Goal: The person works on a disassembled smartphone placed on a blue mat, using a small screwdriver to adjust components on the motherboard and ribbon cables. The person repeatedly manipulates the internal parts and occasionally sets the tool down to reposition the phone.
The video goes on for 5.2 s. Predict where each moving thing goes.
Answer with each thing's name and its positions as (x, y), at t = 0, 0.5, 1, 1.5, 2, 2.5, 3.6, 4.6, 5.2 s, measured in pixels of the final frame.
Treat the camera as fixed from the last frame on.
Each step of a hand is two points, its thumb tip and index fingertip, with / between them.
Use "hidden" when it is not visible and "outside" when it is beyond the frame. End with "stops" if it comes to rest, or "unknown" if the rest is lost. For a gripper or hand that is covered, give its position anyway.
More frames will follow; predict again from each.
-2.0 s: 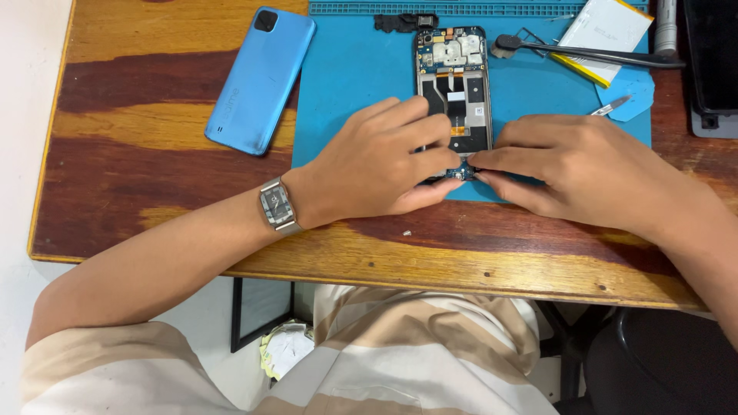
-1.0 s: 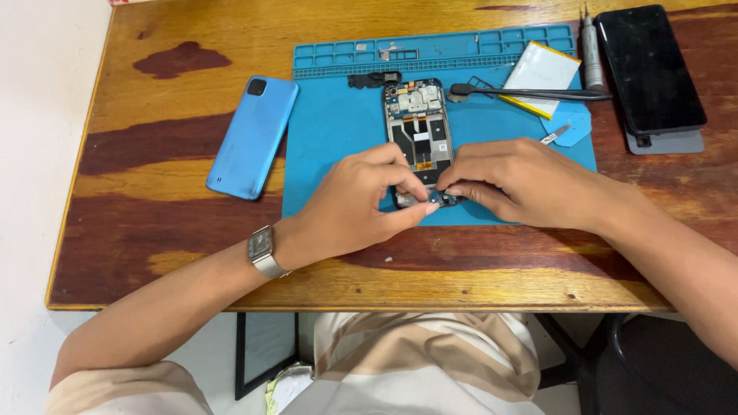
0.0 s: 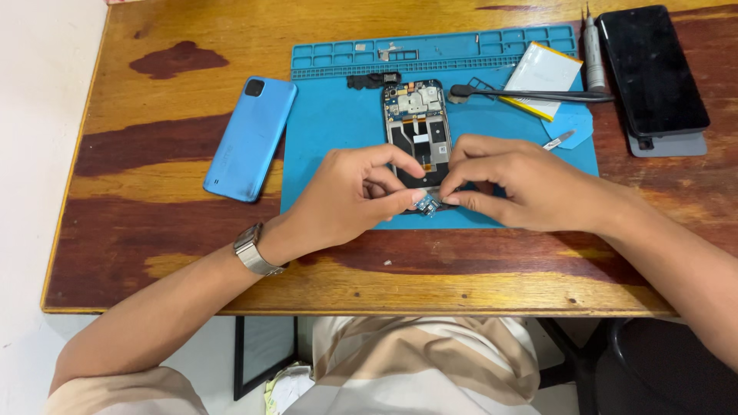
left hand: (416, 200)/(417, 180) (420, 204)/(422, 181) (415, 203)/(421, 184) (414, 207)/(420, 190) (415, 208)/(421, 192) (416, 208)/(422, 191) (417, 206)/(423, 189) (428, 203)/(428, 187) (429, 207)/(433, 195)

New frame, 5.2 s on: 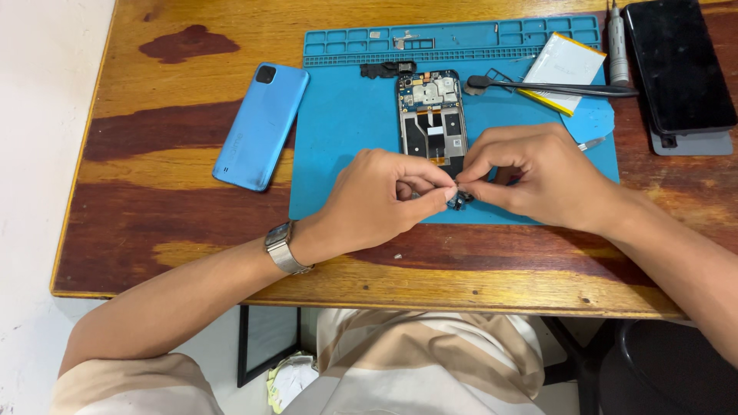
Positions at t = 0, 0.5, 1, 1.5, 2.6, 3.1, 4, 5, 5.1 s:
left hand: (447, 199)/(451, 186) (447, 197)/(449, 188) (443, 196)/(448, 186) (438, 192)/(444, 169) (439, 191)/(441, 166) (438, 191)/(437, 167) (438, 191)/(423, 167) stops
right hand: (469, 190)/(463, 182) (465, 191)/(464, 180) (467, 189)/(455, 181) (466, 190)/(457, 186) (460, 191)/(451, 182) stops

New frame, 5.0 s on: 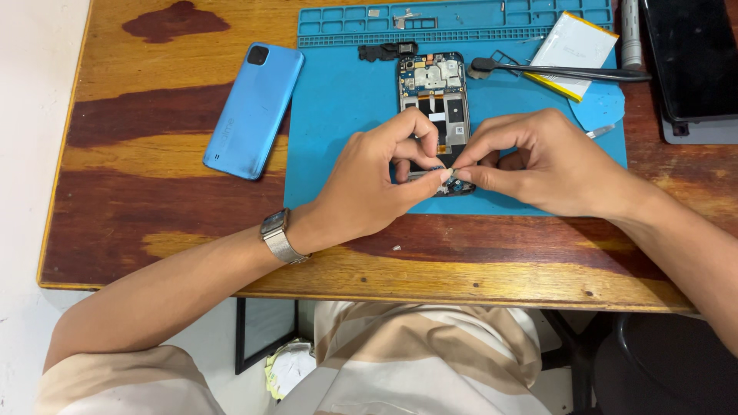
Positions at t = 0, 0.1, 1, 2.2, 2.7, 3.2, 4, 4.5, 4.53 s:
left hand: (446, 177)/(425, 153) (449, 178)/(425, 154) (442, 178)/(437, 156) (445, 184)/(450, 160) (451, 197)/(447, 175) (443, 202)/(445, 175) (445, 203)/(444, 185) (442, 203)/(439, 190) (442, 203)/(438, 189)
right hand: (467, 178)/(451, 171) (466, 178)/(451, 171) (513, 392)/(469, 335) (482, 188)/(471, 161) (473, 204)/(466, 178) (476, 206)/(466, 174) (475, 209)/(476, 180) stops

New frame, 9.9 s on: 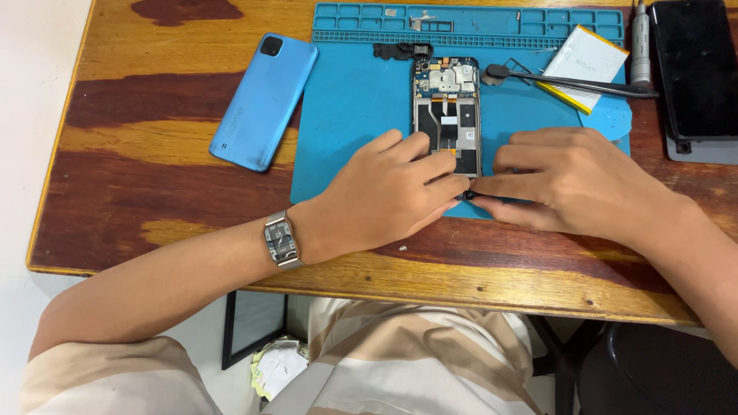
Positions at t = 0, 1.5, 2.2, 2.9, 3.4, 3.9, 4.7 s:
left hand: (450, 208)/(458, 184) (454, 211)/(442, 195) (456, 206)/(444, 192) (454, 209)/(440, 195) (456, 209)/(443, 195) (452, 213)/(441, 200) (453, 220)/(452, 206)
right hand: (488, 210)/(486, 188) (491, 204)/(488, 184) (494, 202)/(481, 180) (482, 208)/(484, 191) (487, 210)/(486, 187) (545, 144)/(554, 130) (517, 195)/(491, 175)

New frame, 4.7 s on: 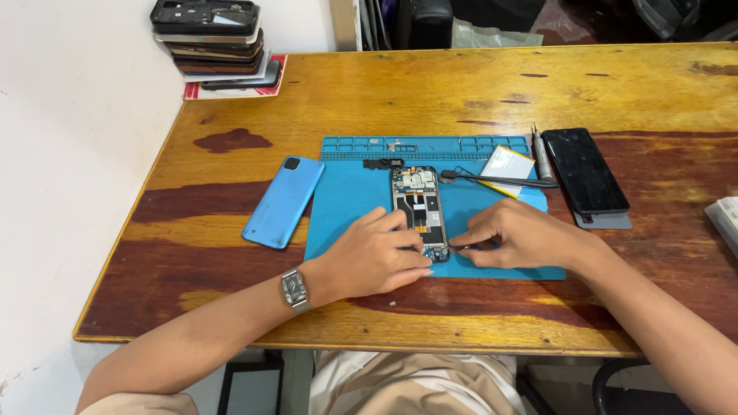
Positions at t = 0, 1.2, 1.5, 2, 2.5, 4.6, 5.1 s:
right hand: (472, 258)/(451, 245) (466, 263)/(455, 248) (467, 264)/(455, 248) (468, 260)/(450, 246) (471, 263)/(450, 245) (508, 184)/(505, 172) (496, 196)/(493, 169)

